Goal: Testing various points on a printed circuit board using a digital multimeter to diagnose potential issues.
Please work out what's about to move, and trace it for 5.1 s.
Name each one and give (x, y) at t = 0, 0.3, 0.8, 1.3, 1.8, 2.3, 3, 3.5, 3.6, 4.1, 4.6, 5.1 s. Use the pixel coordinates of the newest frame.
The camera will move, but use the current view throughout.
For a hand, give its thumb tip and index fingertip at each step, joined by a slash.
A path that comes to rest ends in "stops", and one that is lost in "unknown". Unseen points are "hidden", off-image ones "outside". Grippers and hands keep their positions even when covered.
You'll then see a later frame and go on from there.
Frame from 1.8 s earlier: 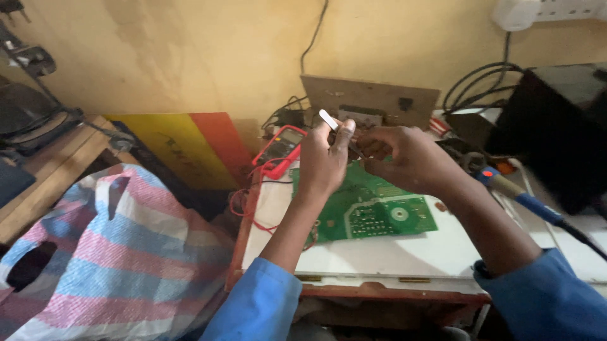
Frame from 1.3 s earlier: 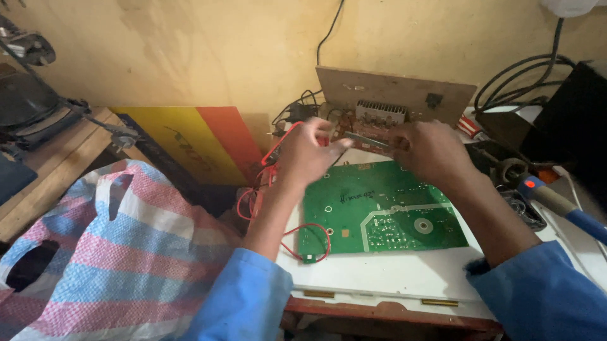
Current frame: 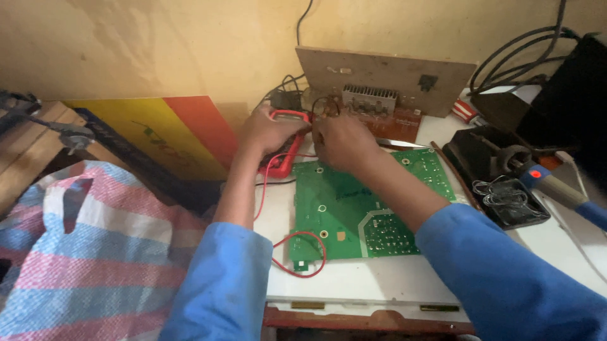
red digital multimeter: (285, 144) (278, 130) (281, 122) (285, 124) (285, 120) (278, 125) (272, 124) (272, 123) (272, 122) (273, 123) (277, 120) (277, 120)
red test probe with lead: (346, 127) (318, 125) (312, 112) (313, 110) (309, 106) (332, 84) (314, 82) (335, 64) (347, 54) (347, 82) (342, 211) (342, 211)
black test probe with lead: hidden hidden hidden hidden hidden hidden hidden (321, 109) (336, 108) (356, 128) (473, 179) (362, 210)
left hand: (313, 126)/(286, 115) (289, 107)/(282, 110) (274, 80)/(289, 96) (281, 84)/(295, 99) (278, 81)/(292, 92) (286, 97)/(270, 97) (297, 98)/(257, 91) (291, 98)/(254, 92) (285, 94)/(254, 93) (288, 98)/(258, 94) (294, 94)/(260, 93) (297, 97)/(254, 86)
right hand: (319, 140)/(322, 141) (328, 135)/(331, 137) (327, 110)/(320, 114) (298, 149)/(307, 125) (296, 140)/(316, 120) (334, 112)/(341, 115) (307, 96)/(302, 122) (314, 72)/(314, 103) (328, 61)/(331, 98) (329, 97)/(363, 90) (396, 112)/(410, 77) (385, 79)/(385, 77)

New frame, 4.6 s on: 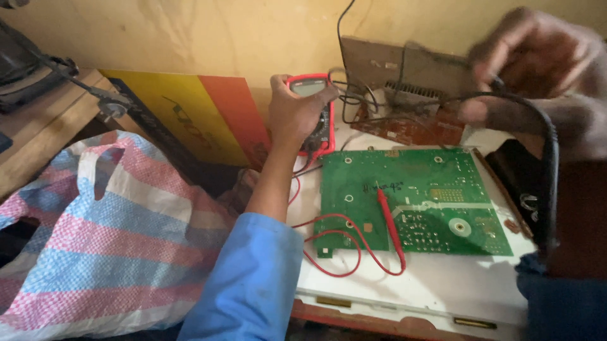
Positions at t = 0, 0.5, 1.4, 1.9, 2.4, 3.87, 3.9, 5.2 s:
red digital multimeter: (312, 115) (313, 114) (319, 111) (290, 93) (290, 93) (276, 78) (275, 77) (290, 85)
red test probe with lead: (388, 218) (388, 218) (388, 218) (388, 218) (385, 226) (344, 32) (346, 28) (372, 40)
black test probe with lead: (550, 199) (394, 217) (392, 215) (409, 170) (439, 168) (365, 152) (362, 146) (382, 131)
left hand: (335, 89)/(297, 85) (338, 92)/(292, 77) (334, 97)/(315, 71) (364, 77)/(355, 76) (389, 210)/(369, 192) (304, 75)/(259, 69) (303, 73)/(258, 66) (316, 84)/(277, 65)
right hand: (465, 117)/(487, 80) (438, 82)/(436, 80) (391, 120)/(378, 106) (421, 58)/(416, 104) (448, 51)/(434, 93) (350, 39)/(347, 80) (350, 31)/(347, 74) (390, 22)/(378, 74)

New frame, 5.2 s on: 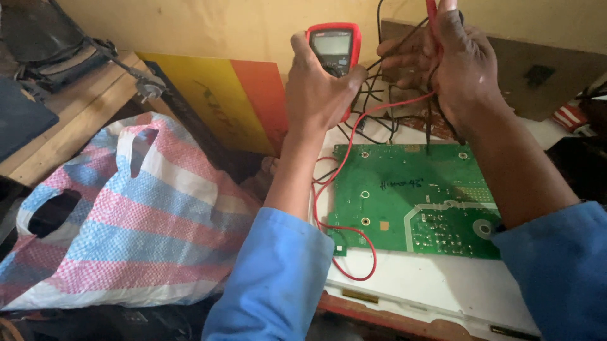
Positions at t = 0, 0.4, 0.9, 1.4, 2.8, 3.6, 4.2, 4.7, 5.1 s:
red digital multimeter: (333, 68) (321, 52) (331, 88) (328, 84) (320, 71) (341, 109) (350, 105) stops
red test probe with lead: (433, 17) (471, 29) (403, 22) (346, 137) hidden hidden hidden (505, 2) (509, 10)
black test probe with lead: (429, 121) (442, 112) (456, 139) hidden hidden hidden hidden (484, 128) (474, 122)
left hand: (358, 69)/(318, 48) (351, 50)/(307, 23) (352, 90)/(325, 69) (348, 83)/(321, 70) (350, 65)/(310, 55) (372, 108)/(327, 86) (408, 41)/(401, 51) (482, 130)/(472, 135) (461, 107)/(466, 111)
right hand: outside/(430, 59) (457, 4)/(463, 36) (406, 36)/(396, 75) (356, 144)/(368, 148) unknown

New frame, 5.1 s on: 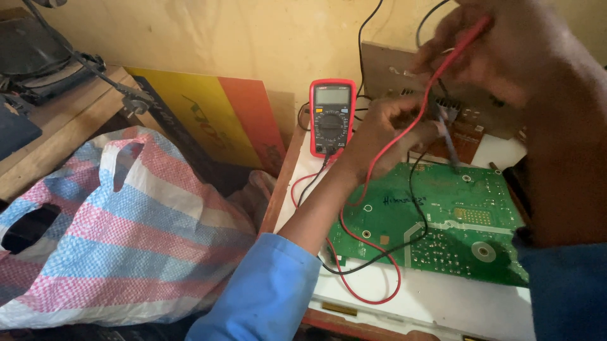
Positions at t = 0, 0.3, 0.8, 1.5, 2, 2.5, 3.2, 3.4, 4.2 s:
red test probe with lead: (471, 35) (535, 23) (461, 57) (376, 95) (366, 101) (366, 106) (339, 123) (335, 123) (339, 118)
black test probe with lead: (446, 134) (392, 119) (467, 116) (285, 93) (296, 95) stops
left hand: (434, 121)/(438, 125) (397, 98)/(398, 108) (434, 128)/(449, 106) (305, 86)/(315, 78) (315, 100)/(313, 106) (322, 107)/(322, 110) (319, 100)/(318, 109) stops
right hand: (467, 10)/(452, 38) outside/(518, 26) unknown

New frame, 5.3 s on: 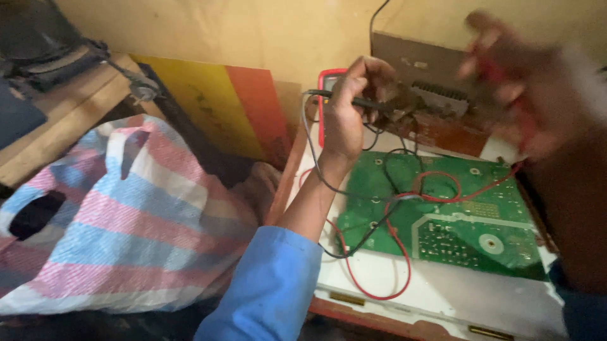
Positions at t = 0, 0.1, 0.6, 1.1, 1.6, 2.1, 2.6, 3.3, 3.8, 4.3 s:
red test probe with lead: (501, 81) (483, 109) (477, 135) (483, 145) (487, 145) (484, 147) (485, 148) (456, 122) (421, 109) (443, 125)
black test probe with lead: (353, 100) (377, 108) (410, 144) (410, 140) (408, 139) (407, 139) (408, 139) (404, 134) (396, 128) (407, 137)
left hand: (366, 80)/(389, 80) (387, 89)/(408, 95) (429, 159)/(437, 159) (434, 155)/(437, 155) (436, 155)/(437, 155) (439, 154)/(434, 156) (441, 157)/(432, 159) (419, 154)/(423, 157) (407, 144)/(409, 127) (406, 154)/(406, 147)
right hand: (487, 44)/(478, 39) (473, 81)/(461, 83) (466, 121)/(449, 157) (453, 151)/(451, 176) (449, 148)/(445, 167) (449, 153)/(450, 180) (443, 154)/(453, 183) (426, 111)/(422, 123) (393, 102)/(384, 107) (408, 110)/(404, 107)

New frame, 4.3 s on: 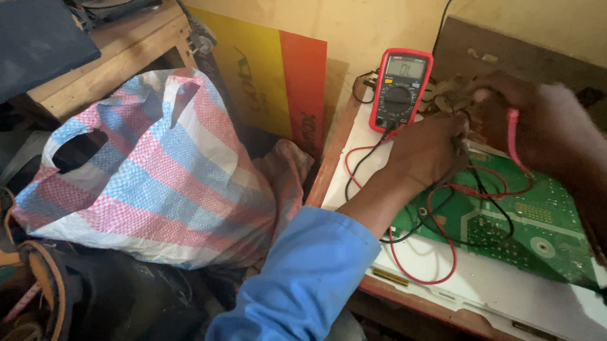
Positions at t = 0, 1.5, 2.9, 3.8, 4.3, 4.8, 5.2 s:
red test probe with lead: (512, 118) (537, 101) (561, 160) (559, 158) (543, 153) (537, 139) (537, 134)
black test probe with lead: (464, 128) (452, 128) (473, 149) (467, 148) (464, 146) (461, 146) (481, 149)
left hand: (459, 145)/(459, 139) (461, 134)/(467, 137) (496, 166)/(500, 162) (497, 170)/(498, 168) (486, 168)/(484, 171) (484, 168)/(483, 171) (502, 179)/(496, 181)
right hand: (479, 99)/(471, 96) (541, 74)/(509, 87) (512, 158)/(515, 182) (513, 157)/(506, 174) (505, 156)/(500, 159) (501, 149)/(498, 159) (502, 147)/(501, 161)

